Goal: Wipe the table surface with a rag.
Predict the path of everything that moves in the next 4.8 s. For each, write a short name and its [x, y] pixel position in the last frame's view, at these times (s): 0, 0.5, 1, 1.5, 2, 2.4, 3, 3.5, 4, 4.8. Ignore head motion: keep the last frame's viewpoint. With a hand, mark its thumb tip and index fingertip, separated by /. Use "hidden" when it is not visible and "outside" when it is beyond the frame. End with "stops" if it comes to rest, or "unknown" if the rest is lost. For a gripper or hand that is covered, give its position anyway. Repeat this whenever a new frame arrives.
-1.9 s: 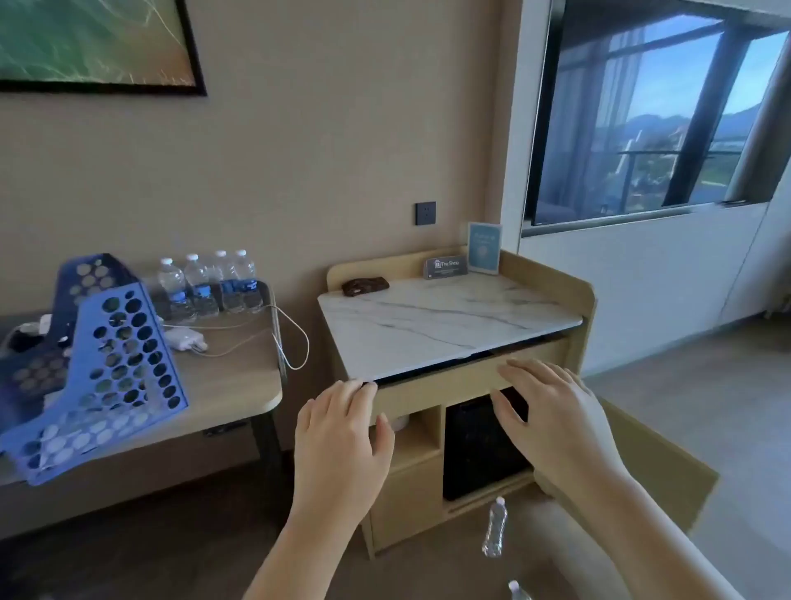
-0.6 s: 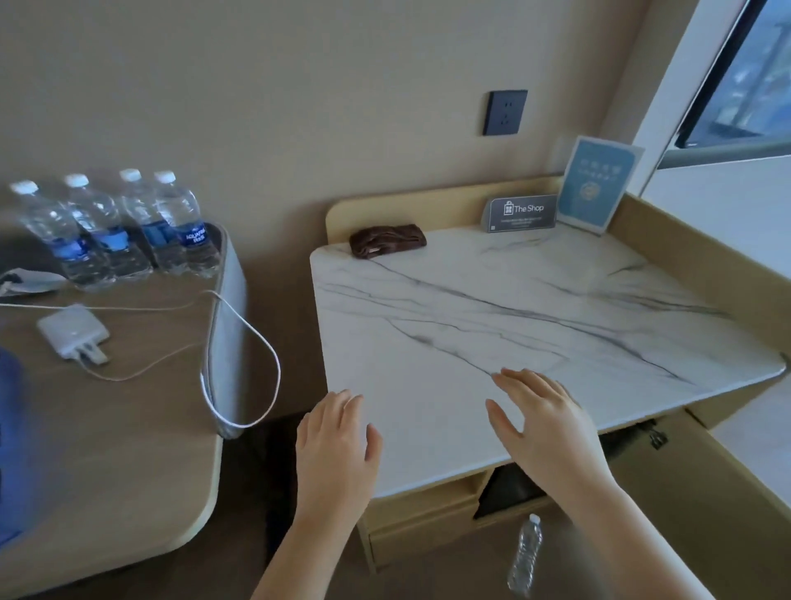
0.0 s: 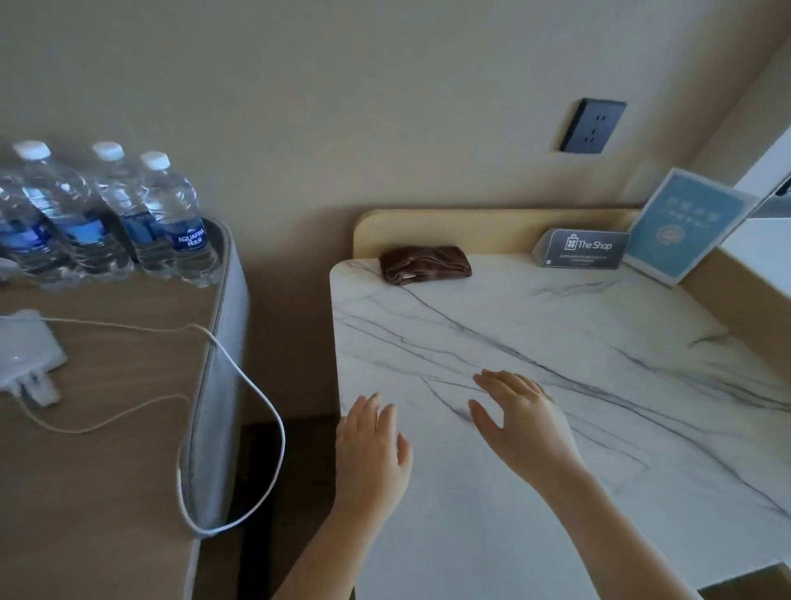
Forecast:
brown folded rag: [425, 264] [425, 264] [419, 261] [420, 268] [453, 337] [457, 366] [456, 363] [463, 387] [509, 491] outside
left hand: [395, 450]/[390, 422] [405, 393]/[386, 368] [405, 395]/[387, 368] [402, 394]/[386, 366] [405, 394]/[384, 371] [404, 399]/[384, 379] [404, 398]/[387, 374] [414, 423]/[399, 391] [438, 511]/[428, 475] outside
right hand: [475, 406]/[478, 383] [449, 305]/[450, 281] [423, 280]/[424, 249] [430, 285]/[427, 261] [461, 365]/[462, 334] [462, 396]/[475, 371] [429, 380]/[424, 345] [443, 390]/[436, 353] [480, 480]/[482, 430] outside

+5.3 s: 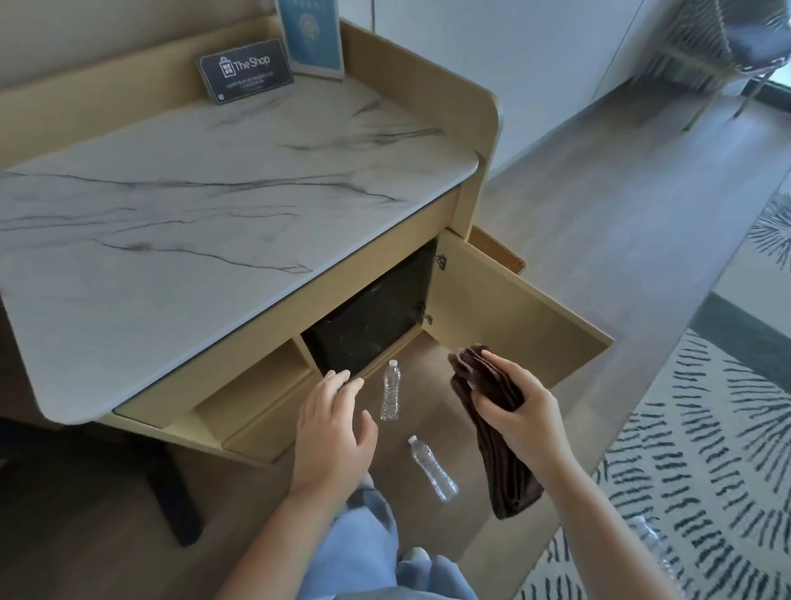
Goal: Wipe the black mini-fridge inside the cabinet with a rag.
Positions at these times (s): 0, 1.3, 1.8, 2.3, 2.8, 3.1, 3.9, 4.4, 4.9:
brown folded rag: [497, 427] [456, 269] [402, 319] [373, 319] [404, 291] [403, 292] [416, 281] [415, 278] [393, 297]
left hand: [363, 412]/[361, 388] [393, 318]/[374, 312] [362, 343]/[346, 338] [344, 333]/[317, 329] [350, 323]/[318, 325] [352, 325]/[323, 322] [358, 327]/[323, 322] [353, 324]/[321, 322] [350, 325]/[317, 322]
right hand: [473, 397]/[476, 354] [439, 271]/[427, 241] [391, 318]/[384, 294] [370, 323]/[368, 302] [398, 286]/[412, 274] [406, 289]/[410, 272] [408, 279]/[419, 265] [412, 273]/[421, 261] [388, 298]/[391, 284]

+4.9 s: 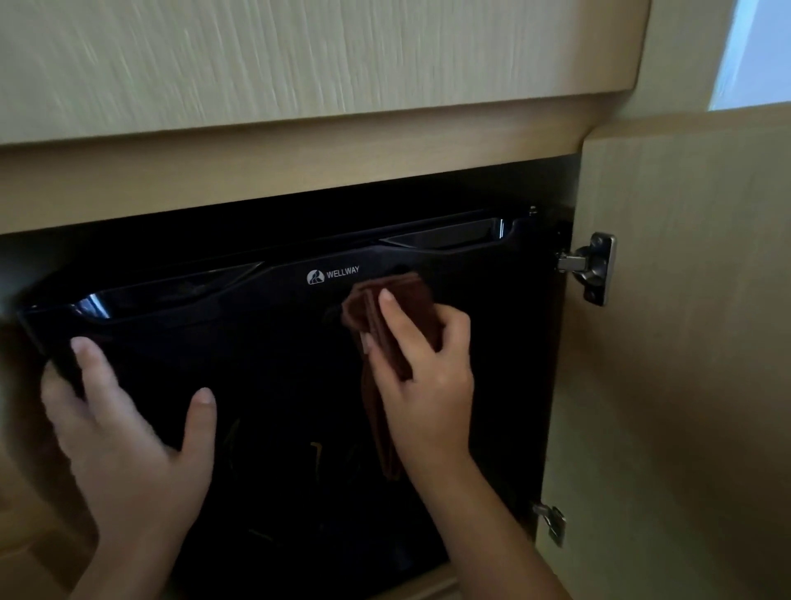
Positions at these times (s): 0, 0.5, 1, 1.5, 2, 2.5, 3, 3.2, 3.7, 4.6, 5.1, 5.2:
brown folded rag: [389, 340] [385, 353] [370, 350] [358, 366] [234, 437] [166, 485] [146, 430] [151, 508] [167, 503] [228, 512] [369, 434] [302, 462]
left hand: [201, 386]/[86, 327] [217, 388]/[97, 325] [198, 410]/[88, 321] [154, 430]/[35, 349] [86, 500]/[57, 405] [42, 525]/[36, 424] outside outside [70, 526]/[32, 448] [162, 507]/[91, 432] [229, 488]/[103, 419] [229, 487]/[103, 418]
right hand: [370, 337]/[388, 284] [361, 348]/[383, 298] [348, 333]/[376, 286] [344, 340]/[372, 294] [221, 429]/[234, 370] [145, 500]/[146, 444] [132, 436]/[129, 383] [143, 539]/[133, 486] [154, 512]/[149, 455] [215, 512]/[216, 460] [361, 406]/[388, 368] [286, 456]/[307, 406]

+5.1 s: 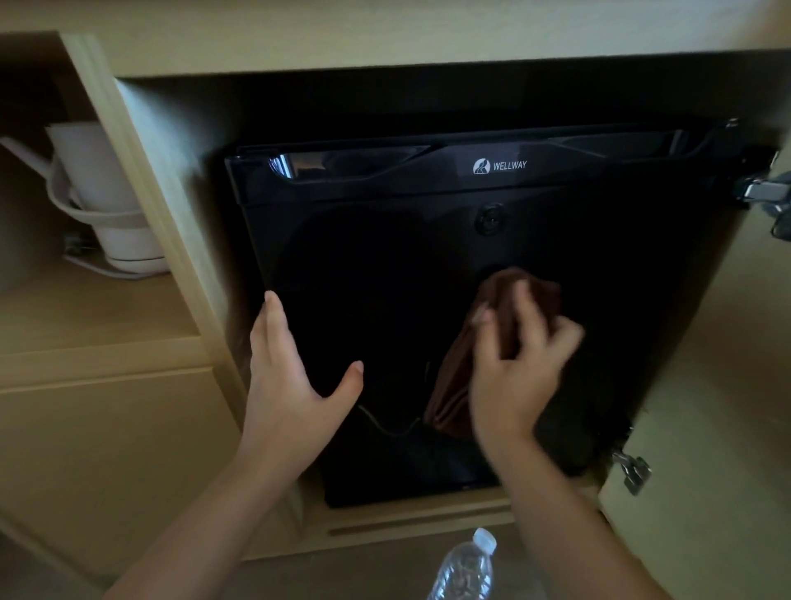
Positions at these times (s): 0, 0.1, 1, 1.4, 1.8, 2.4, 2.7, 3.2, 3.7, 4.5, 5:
brown folded rag: [488, 340] [425, 353] [477, 345] [587, 360] [604, 289] [585, 353] [558, 437] [561, 414] [546, 460] [551, 419] [418, 362]
left hand: [364, 360]/[268, 278] [364, 359]/[268, 278] [408, 325]/[298, 245] [538, 276]/[502, 179] [564, 248]/[533, 149] [530, 359]/[504, 279] [491, 371]/[451, 293] [421, 405]/[318, 340] [413, 403]/[299, 347] [413, 414]/[303, 349] [387, 424]/[297, 347]
right hand: [485, 313]/[516, 282] [411, 344]/[433, 304] [466, 323]/[491, 286] [636, 309]/[660, 301] [656, 236]/[685, 219] [632, 303]/[658, 291] [609, 398]/[628, 395] [599, 377]/[626, 371] [590, 430]/[602, 427] [581, 383]/[602, 377] [398, 371]/[414, 336]

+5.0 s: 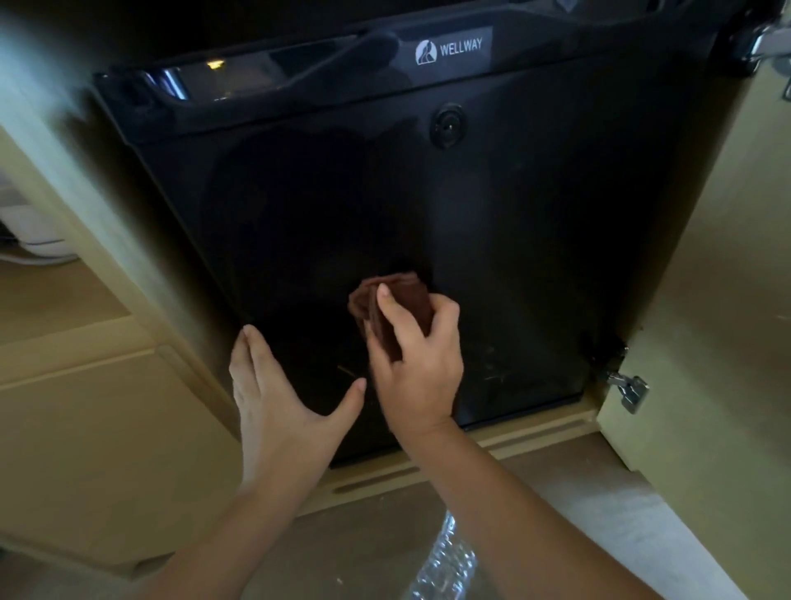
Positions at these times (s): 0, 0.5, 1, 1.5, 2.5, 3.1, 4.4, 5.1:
brown folded rag: [391, 312] [558, 302] [452, 317] [477, 272] [350, 412] [330, 391] [331, 447] [491, 380]
left hand: [366, 382]/[252, 315] [351, 386]/[238, 309] [346, 389]/[235, 312] [328, 402]/[236, 312] [271, 434]/[190, 350] [236, 470]/[176, 375] [240, 452]/[200, 389] [351, 431]/[261, 356]
right hand: [370, 324]/[381, 283] [561, 267]/[584, 246] [436, 315]/[442, 273] [454, 265]/[477, 218] [337, 411]/[330, 379] [320, 402]/[313, 365] [316, 449]/[308, 419] [476, 362]/[485, 334]

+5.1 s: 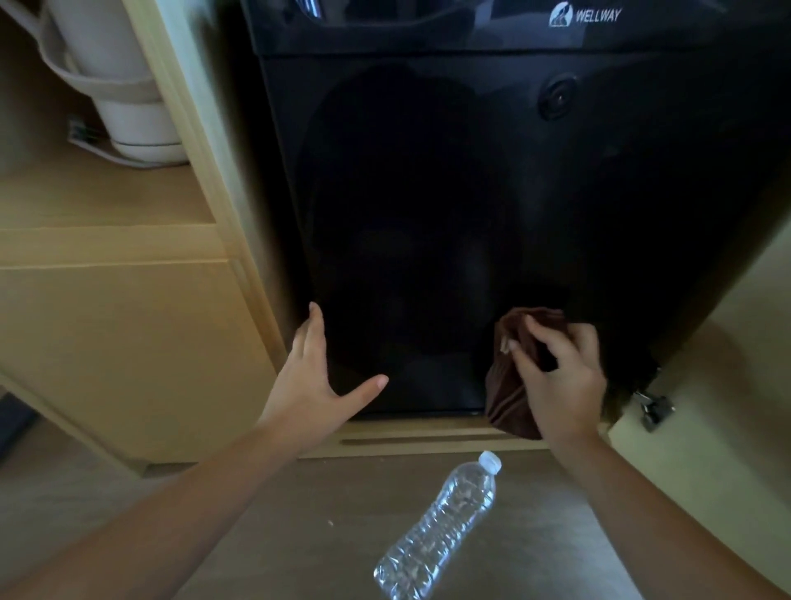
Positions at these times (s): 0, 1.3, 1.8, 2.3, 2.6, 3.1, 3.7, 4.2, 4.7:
brown folded rag: [522, 365] [469, 405] [584, 406] [553, 424] [556, 410] [560, 414] [448, 423] [538, 423] [486, 409]
empty clear plastic bottle: [439, 528] [439, 528] [439, 528] [439, 528] [439, 528] [439, 528] [389, 546] [340, 519] [340, 519]
left hand: [387, 377]/[313, 292] [417, 381]/[318, 298] [413, 387]/[322, 298] [410, 385]/[322, 299] [407, 391]/[322, 298] [405, 393]/[320, 299] stops
right hand: [511, 345]/[525, 320] [462, 385]/[464, 370] [591, 376]/[608, 362] [586, 392]/[607, 387] [587, 378]/[609, 370] [595, 383]/[615, 376] [482, 392]/[502, 387] [561, 391]/[584, 384] [494, 384]/[520, 360]

